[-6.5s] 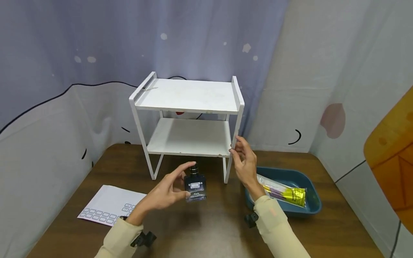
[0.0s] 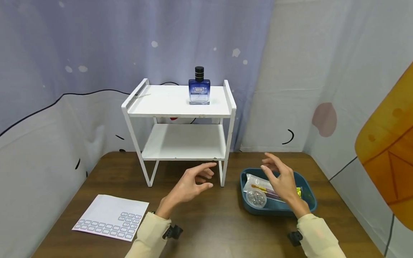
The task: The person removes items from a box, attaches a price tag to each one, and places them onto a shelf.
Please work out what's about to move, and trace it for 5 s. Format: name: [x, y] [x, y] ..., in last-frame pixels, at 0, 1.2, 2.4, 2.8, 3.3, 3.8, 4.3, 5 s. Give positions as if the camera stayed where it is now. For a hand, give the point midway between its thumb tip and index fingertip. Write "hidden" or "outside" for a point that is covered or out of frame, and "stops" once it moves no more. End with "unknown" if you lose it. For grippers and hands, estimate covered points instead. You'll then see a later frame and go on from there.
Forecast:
small clear round jar: [256, 199] [256, 199] [259, 198] [259, 197] [259, 198] [260, 197] [261, 190] [253, 188]
left hand: [213, 174] [260, 188] [259, 198] [260, 198] [260, 198] [261, 197] [262, 190] [255, 188]
right hand: [260, 160] [303, 193] [303, 194] unknown

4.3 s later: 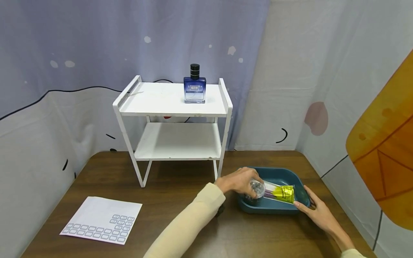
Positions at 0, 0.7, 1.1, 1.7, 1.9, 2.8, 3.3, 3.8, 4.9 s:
small clear round jar: [256, 189] [250, 188] [233, 198] [203, 213] [199, 216] stops
left hand: [257, 189] [251, 188] [234, 199] [204, 213] [200, 215] [200, 215] [177, 195] [133, 193] [96, 209]

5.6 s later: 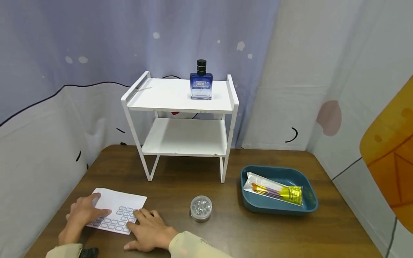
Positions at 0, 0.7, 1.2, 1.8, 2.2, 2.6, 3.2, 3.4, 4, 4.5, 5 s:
white sheet of price labels: [111, 210] [114, 211] [116, 210] [129, 208] [141, 207] [151, 187] [152, 183] stops
left hand: [105, 201] [107, 193] [110, 190] [128, 184] [134, 180] [117, 171] [152, 183] stops
right hand: [124, 235] [125, 237] [131, 215] [140, 199] [149, 198] [159, 182] [161, 179] [161, 180] [158, 183] [159, 182] [160, 186]

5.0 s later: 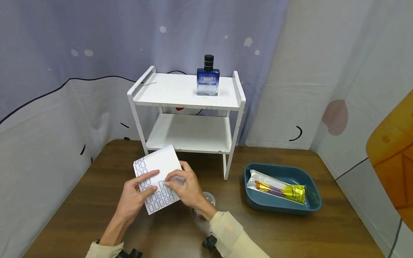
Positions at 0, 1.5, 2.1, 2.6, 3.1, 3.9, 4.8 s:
white sheet of price labels: [159, 179] [143, 188] [124, 205] [117, 208] [112, 207] [120, 201] [120, 201]
small price tag sticker: hidden [172, 185] [179, 185] [180, 186] [182, 185] [194, 181] [224, 176]
left hand: [157, 179] [141, 191] [120, 202] [109, 208] [101, 208] [158, 200] [204, 209]
right hand: [165, 182] [174, 184] [180, 183] [180, 185] [183, 185] [194, 179] [221, 173]

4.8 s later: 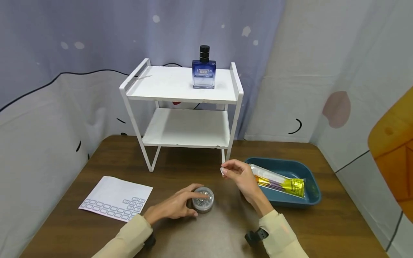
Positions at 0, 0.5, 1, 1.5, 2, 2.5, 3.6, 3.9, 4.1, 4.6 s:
small clear round jar: [203, 200] [202, 200] [202, 200] [199, 196] stops
small price tag sticker: [222, 171] [226, 171] [224, 174] [220, 186] [212, 194] [203, 198] stops
left hand: [202, 204] [204, 202] [204, 202] [201, 195] [199, 188] [201, 189] stops
right hand: [219, 168] [224, 168] [223, 171] [218, 183] [210, 189] [205, 191] stops

